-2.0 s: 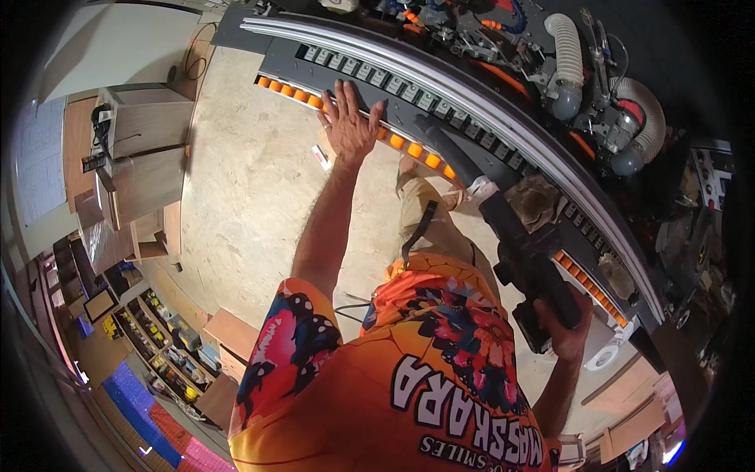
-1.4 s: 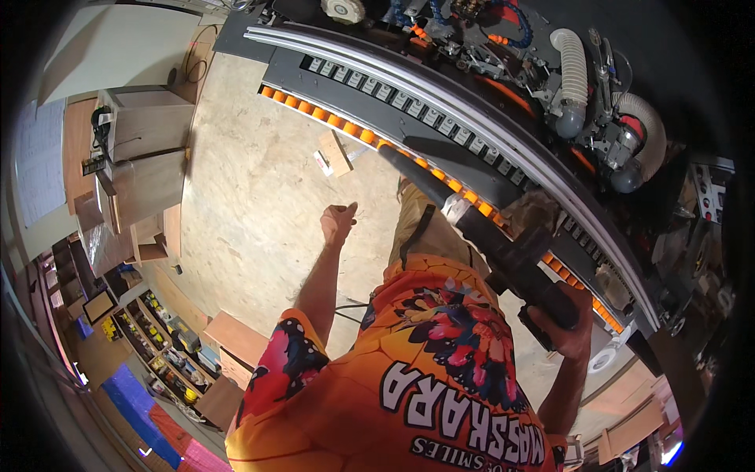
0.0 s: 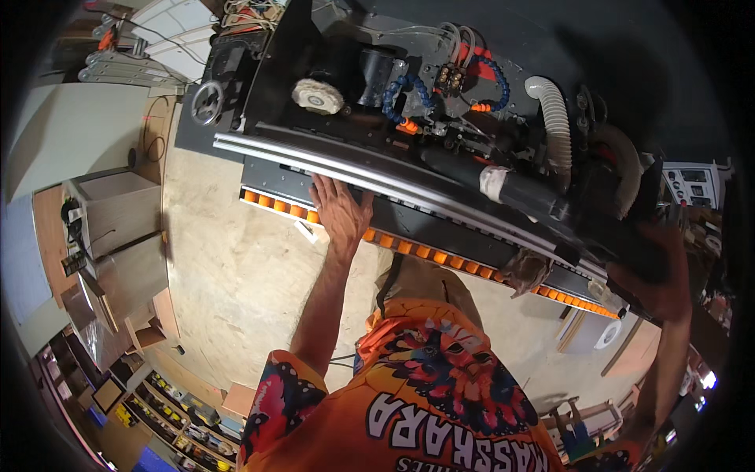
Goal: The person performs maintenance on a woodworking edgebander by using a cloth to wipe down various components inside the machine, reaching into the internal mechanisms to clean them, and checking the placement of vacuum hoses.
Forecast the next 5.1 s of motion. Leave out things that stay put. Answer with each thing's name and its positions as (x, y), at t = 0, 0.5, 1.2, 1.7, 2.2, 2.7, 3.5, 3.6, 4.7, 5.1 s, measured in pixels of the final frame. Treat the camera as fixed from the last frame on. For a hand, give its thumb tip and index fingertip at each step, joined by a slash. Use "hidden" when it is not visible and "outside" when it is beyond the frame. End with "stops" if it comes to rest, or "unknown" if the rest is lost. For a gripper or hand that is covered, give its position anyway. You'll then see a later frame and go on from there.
black cordless blower with white tape on its nozzle: (562, 212) (543, 158) (572, 157) (572, 166) (557, 143) (547, 135) hidden hidden hidden hidden
left hand: (368, 188)/(333, 166) (380, 200)/(346, 176) (365, 196)/(347, 181) (366, 191)/(346, 177) (397, 204)/(384, 190) (399, 204)/(385, 195) (380, 212)/(369, 201) stops
right hand: (616, 276)/(639, 229) (611, 200)/(611, 138) (637, 190)/(626, 131) (629, 192)/(625, 144) (615, 170)/(610, 117) (628, 159)/(611, 94) unknown

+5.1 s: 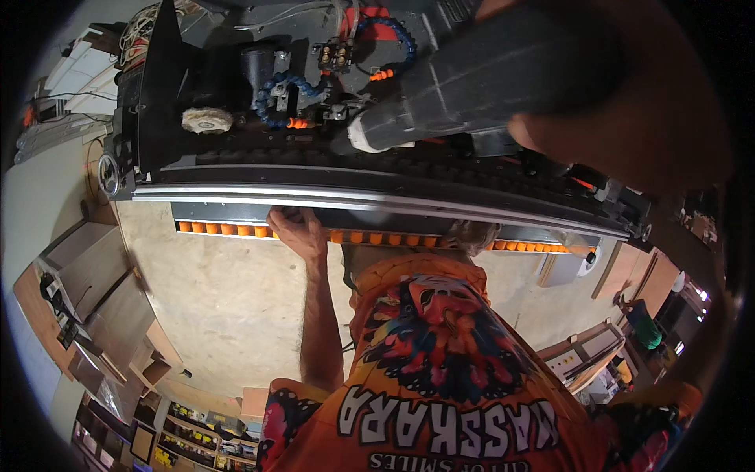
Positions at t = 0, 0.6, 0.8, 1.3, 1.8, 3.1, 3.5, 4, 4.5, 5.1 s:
black cordless blower with white tape on its nozzle: hidden hidden hidden hidden (503, 140) (432, 120) (301, 91) (308, 112) (313, 126) hidden
left hand: (300, 207)/(285, 203) (295, 211)/(281, 207) (295, 210)/(280, 206) (296, 207)/(278, 204) (295, 207)/(278, 204) (421, 142)/(395, 66) (289, 111)/(263, 62) (337, 127)/(303, 86) (404, 159)/(385, 107) (370, 150)/(360, 114)

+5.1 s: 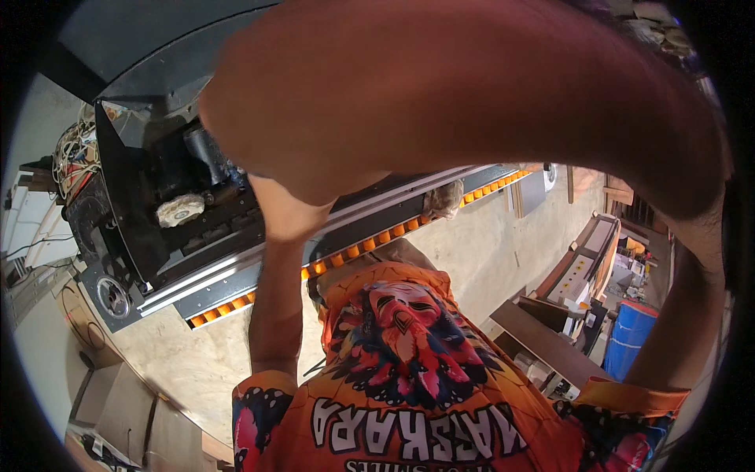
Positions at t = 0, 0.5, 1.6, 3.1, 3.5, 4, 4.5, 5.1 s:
black cordless blower with white tape on its nozzle: hidden hidden (565, 64) (634, 139) (626, 136) (610, 127) (612, 140) (609, 160)
left hand: (347, 165)/(327, 141) (389, 166)/(361, 133) (470, 144)/(436, 103) (603, 107)/(595, 74) (508, 137)/(503, 143) (504, 123)/(495, 133) (455, 331)/(461, 331) (523, 193)/(518, 190)
right hand: (407, 126)/(384, 103) (413, 123)/(399, 105) (453, 122)/(450, 110) (646, 134)/(647, 125) (640, 143)/(636, 126) (627, 126)/(627, 107) (628, 142)/(626, 133) (617, 166)/(616, 157)

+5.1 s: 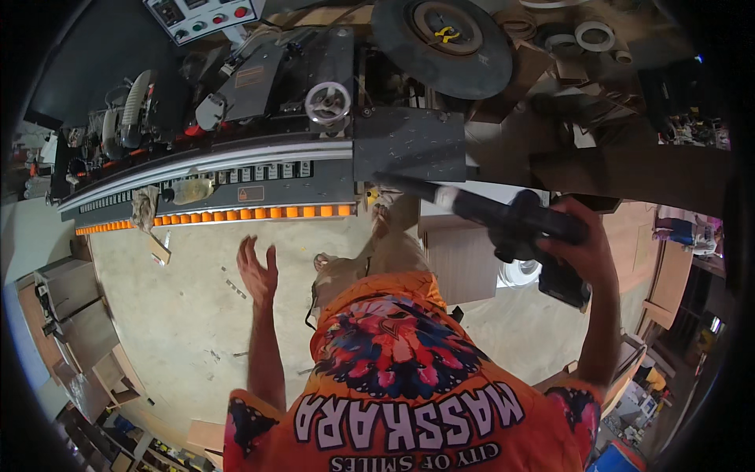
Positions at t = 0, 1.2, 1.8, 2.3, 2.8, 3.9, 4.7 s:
black cordless blower with white tape on its nozzle: (514, 221) (434, 300) (495, 279) (412, 254) (314, 107) (271, 85) (267, 94)
left hand: (272, 249)/(255, 240) (285, 184)/(285, 178) (238, 209)/(237, 195) (326, 225)/(317, 186) (284, 137)/(265, 106) (287, 127)/(271, 76) (277, 115)/(271, 91)
right hand: (543, 244)/(552, 217) (476, 379)/(501, 341) (540, 371)/(589, 312) (463, 340)/(495, 270) (316, 128)/(322, 64) (257, 43)/(289, 27) (249, 46)/(281, 36)

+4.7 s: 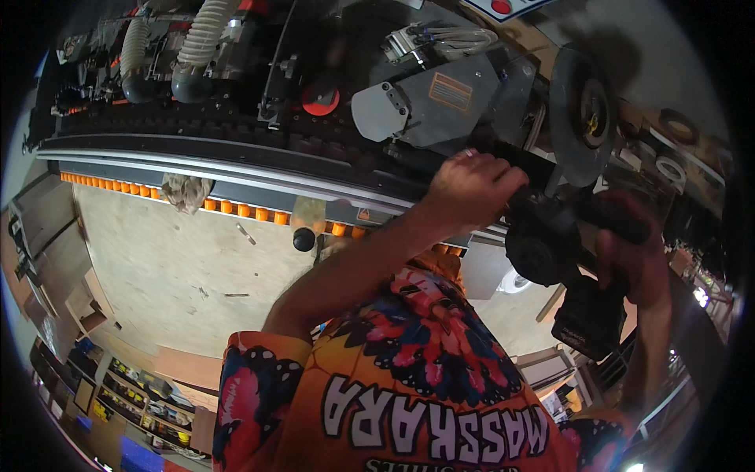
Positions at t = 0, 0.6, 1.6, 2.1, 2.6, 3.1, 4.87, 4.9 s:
black cordless blower with white tape on its nozzle: (540, 224) (524, 225) (532, 212) (535, 199) (557, 191) (571, 197) (575, 294) (584, 296)
left hand: (499, 200)/(517, 181) (493, 203)/(504, 184) (485, 192)/(505, 172) (485, 189)/(504, 166) (511, 186)/(526, 162) (549, 206)/(552, 181) (539, 278)/(566, 276) (542, 270)/(570, 264)
right hand: (601, 238)/(597, 198) (584, 243)/(580, 207) (587, 229)/(585, 189) (588, 218)/(583, 174) (618, 239)/(611, 165) (620, 262)/(620, 186) (612, 378)/(635, 326) (612, 376)/(635, 322)

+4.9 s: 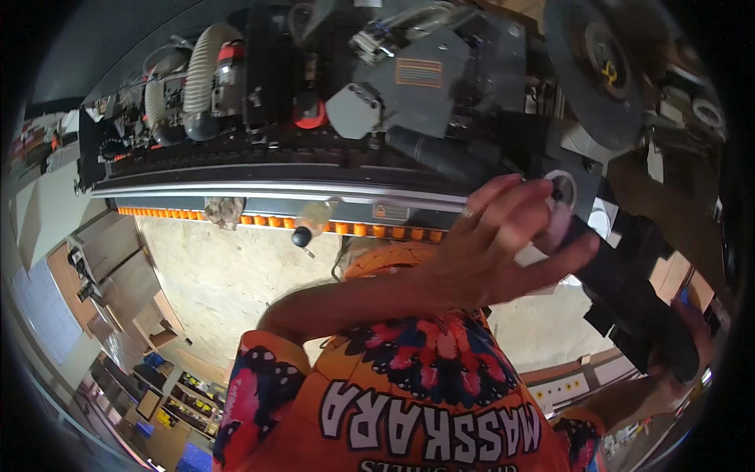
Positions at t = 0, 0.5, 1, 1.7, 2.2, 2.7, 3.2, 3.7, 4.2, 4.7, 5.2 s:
black cordless blower with white tape on its nozzle: (608, 274) (489, 203) (542, 206) (510, 183) (568, 210) (451, 185) (406, 164) (589, 284) (637, 211) (592, 256) (480, 359)
left hand: (544, 244)/(569, 229) (440, 193)/(441, 158) (498, 188)/(503, 159) (454, 184)/(463, 146) (512, 184)/(521, 160) (404, 186)/(407, 145) (367, 175)/(364, 133) (468, 244)/(475, 219) (484, 282)/(484, 273) (432, 247)/(426, 216) (448, 256)/(467, 242)
right hand: (653, 382)/(685, 305) (540, 299)/(547, 189) (596, 299)/(603, 177) (566, 236)/(562, 154) (673, 250)/(669, 182) (501, 265)/(475, 166) (441, 225)/(414, 147) (607, 367)/(648, 306) (619, 233)/(635, 223) (582, 298)/(598, 278) (461, 389)/(487, 377)

